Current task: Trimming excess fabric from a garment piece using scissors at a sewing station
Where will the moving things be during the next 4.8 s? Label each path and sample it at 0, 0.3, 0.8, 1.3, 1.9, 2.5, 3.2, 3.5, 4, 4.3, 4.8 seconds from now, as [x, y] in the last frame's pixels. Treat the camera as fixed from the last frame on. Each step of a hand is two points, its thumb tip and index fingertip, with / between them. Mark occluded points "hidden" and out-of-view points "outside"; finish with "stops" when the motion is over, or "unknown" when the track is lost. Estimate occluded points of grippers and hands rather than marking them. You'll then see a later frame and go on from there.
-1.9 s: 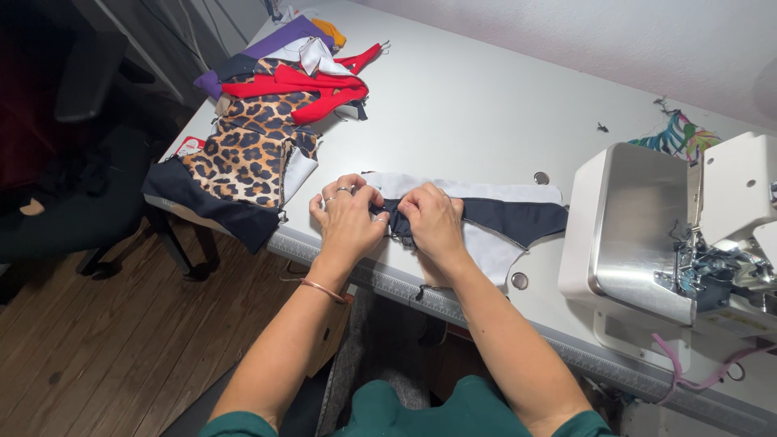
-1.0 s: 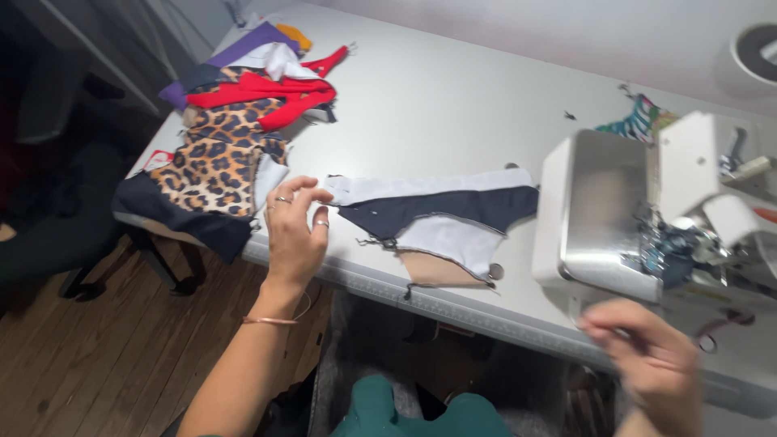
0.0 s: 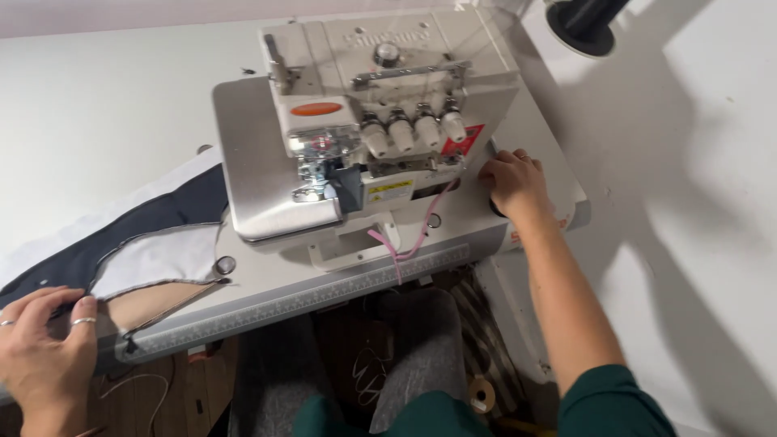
black, white and tan garment piece: [121, 233] [121, 233] [140, 248] [154, 237] [153, 236] [150, 238] [141, 240] [135, 238] [91, 221] [58, 233] [56, 240]
black-handled scissors: [497, 188] [497, 188] [497, 188] [497, 188] [497, 188] [497, 188] [497, 188] [497, 188] [497, 188] [497, 188] [524, 184]
left hand: [84, 297]/[80, 293] [28, 329]/[34, 304] [62, 325]/[79, 306] [112, 286]/[101, 268] [117, 290]/[101, 285] [120, 294]/[106, 291] [82, 293]/[81, 284] [9, 287]/[33, 275] [12, 337]/[69, 294] [92, 274]/[109, 256] [176, 289]/[185, 259]
right hand: [493, 177]/[484, 177] [491, 192]/[490, 191] [172, 291]/[170, 306] [116, 265]/[127, 268] [120, 282]/[139, 279] [118, 284]/[133, 283] [145, 334]/[120, 289] [174, 368]/[135, 308] [133, 262]/[123, 208] [389, 248]/[385, 250] [534, 180]/[526, 163]

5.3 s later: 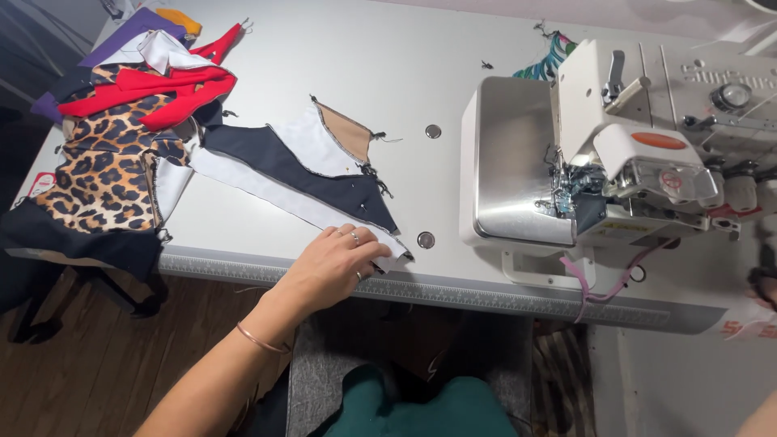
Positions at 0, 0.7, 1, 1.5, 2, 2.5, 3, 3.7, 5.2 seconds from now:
black, white and tan garment piece: [306, 177] [299, 178] [298, 179] [300, 180] [301, 181] [302, 181] [301, 182] [303, 196] [318, 209]
black-handled scissors: [765, 277] [451, 346] [439, 335] [444, 327] [434, 334] [430, 330] [430, 331] [439, 340] [418, 333]
left hand: [372, 271]/[379, 258] [365, 258]/[379, 265] [367, 259]/[377, 261] [369, 251]/[375, 255] [366, 255]/[377, 256] [362, 275]/[367, 282] [379, 272]/[384, 272] [347, 285]/[367, 281] [363, 304]/[376, 307]
right hand: [734, 283]/[746, 264] [470, 396]/[460, 353] [453, 379]/[446, 340] [475, 369]/[458, 335] [474, 373]/[448, 343] [465, 364]/[443, 339] [466, 375]/[445, 346] [473, 385]/[454, 355] [418, 381]/[421, 343]

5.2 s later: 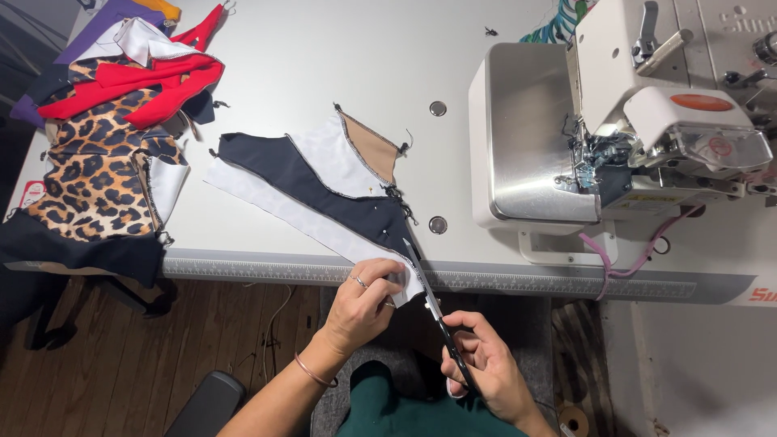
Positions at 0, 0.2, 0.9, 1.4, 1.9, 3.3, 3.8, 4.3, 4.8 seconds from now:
black, white and tan garment piece: [325, 194] [326, 194] [325, 196] [320, 197] [320, 194] [323, 196] [314, 195] [318, 209] [333, 220]
black-handled scissors: [438, 316] [437, 315] [428, 309] [424, 306] [422, 300] [419, 280] stops
left hand: [379, 289]/[393, 291] [381, 289]/[393, 293] [383, 291]/[391, 298] [381, 292]/[390, 300] [380, 291]/[389, 302] [396, 303]/[393, 309] [377, 317]/[387, 287] [383, 227]/[392, 189] [373, 178]/[400, 156]
right hand: [442, 363]/[442, 325] [442, 365]/[443, 328] [426, 356]/[431, 321] [421, 349]/[425, 319] [418, 345]/[422, 314] [407, 319]/[418, 295] [406, 322]/[418, 292] [411, 323]/[423, 293] [414, 324]/[424, 295]

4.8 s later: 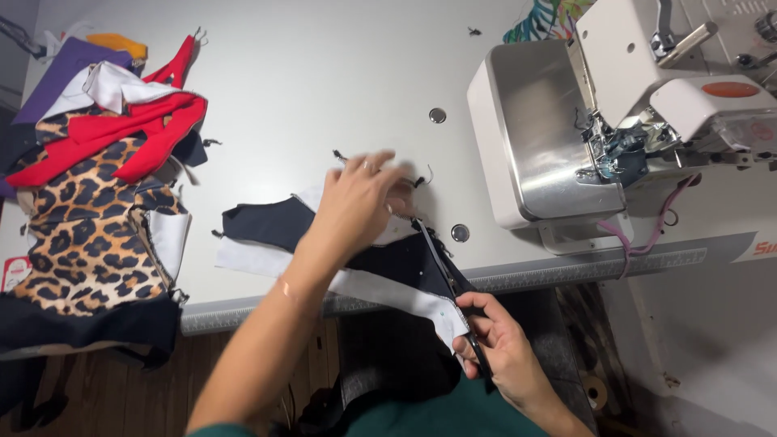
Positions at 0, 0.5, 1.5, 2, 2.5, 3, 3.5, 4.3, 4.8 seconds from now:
black, white and tan garment piece: [352, 249] [352, 250] [360, 252] [364, 250] [362, 247] [361, 244] [362, 246] [325, 208] [309, 206]
black-handled scissors: [452, 291] [458, 287] [472, 260] [473, 255] [474, 256] [475, 250] [472, 244] [631, 237] [766, 220]
left hand: [387, 199]/[410, 173] [406, 215]/[410, 204] [400, 236]/[417, 234] [389, 212]/[397, 229] [367, 208]/[394, 224] [371, 206]/[414, 217] [381, 206]/[389, 230] [300, 140]/[311, 132] [391, 192]/[382, 177]
right hand: [454, 340]/[456, 308] [468, 339]/[465, 304] [491, 310]/[486, 284] [501, 303]/[485, 281] [510, 299]/[484, 281] [482, 302]/[487, 273] [490, 286]/[483, 267] [614, 285]/[625, 261] [769, 215]/[762, 225]

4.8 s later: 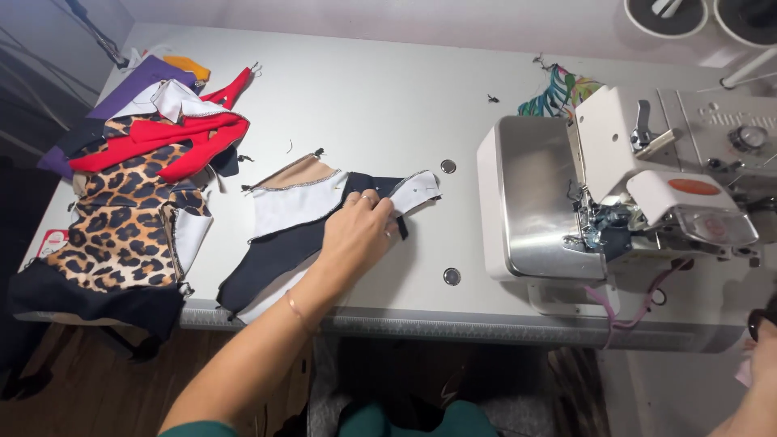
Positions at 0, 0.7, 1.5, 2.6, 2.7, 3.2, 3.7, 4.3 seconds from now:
black, white and tan garment piece: [312, 231] [341, 240] [372, 184] [352, 205] [354, 204] [351, 199] [349, 206] [364, 205]
black-handled scissors: [764, 320] [741, 297] stops
left hand: [390, 230]/[384, 215] [266, 276]/[289, 263] [331, 217]/[344, 215] [371, 271]/[377, 271] [377, 260]/[379, 265] [371, 275]/[374, 268] [367, 302]/[385, 287] [343, 247]/[356, 244]
right hand: [767, 315]/[760, 325] [446, 334]/[435, 326] [448, 259]/[430, 231] [449, 301]/[425, 308] [448, 302]/[423, 314] [442, 303]/[413, 299] [428, 295]/[406, 287] [359, 301]/[367, 239]

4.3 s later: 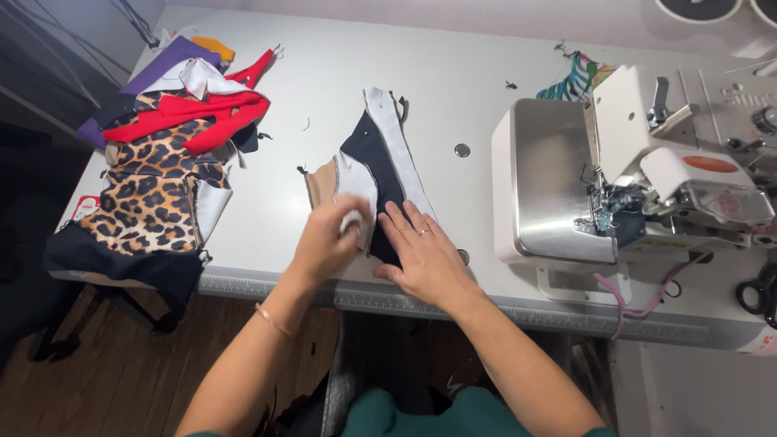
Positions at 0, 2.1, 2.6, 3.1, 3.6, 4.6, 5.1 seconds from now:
black, white and tan garment piece: [379, 182] [373, 205] [372, 200] [376, 199] [366, 196] [365, 204] [367, 206]
black-handled scissors: [762, 289] [762, 289] [762, 276] [717, 327] [660, 390] [476, 339] [462, 346]
left hand: [358, 224]/[370, 221] [413, 255]/[424, 235] [400, 274]/[410, 263] [351, 237]/[359, 229] [358, 265]/[393, 260] [335, 308]/[342, 301] [369, 312]/[377, 302]
right hand: [372, 275]/[381, 217] outside [754, 289]/outside unknown

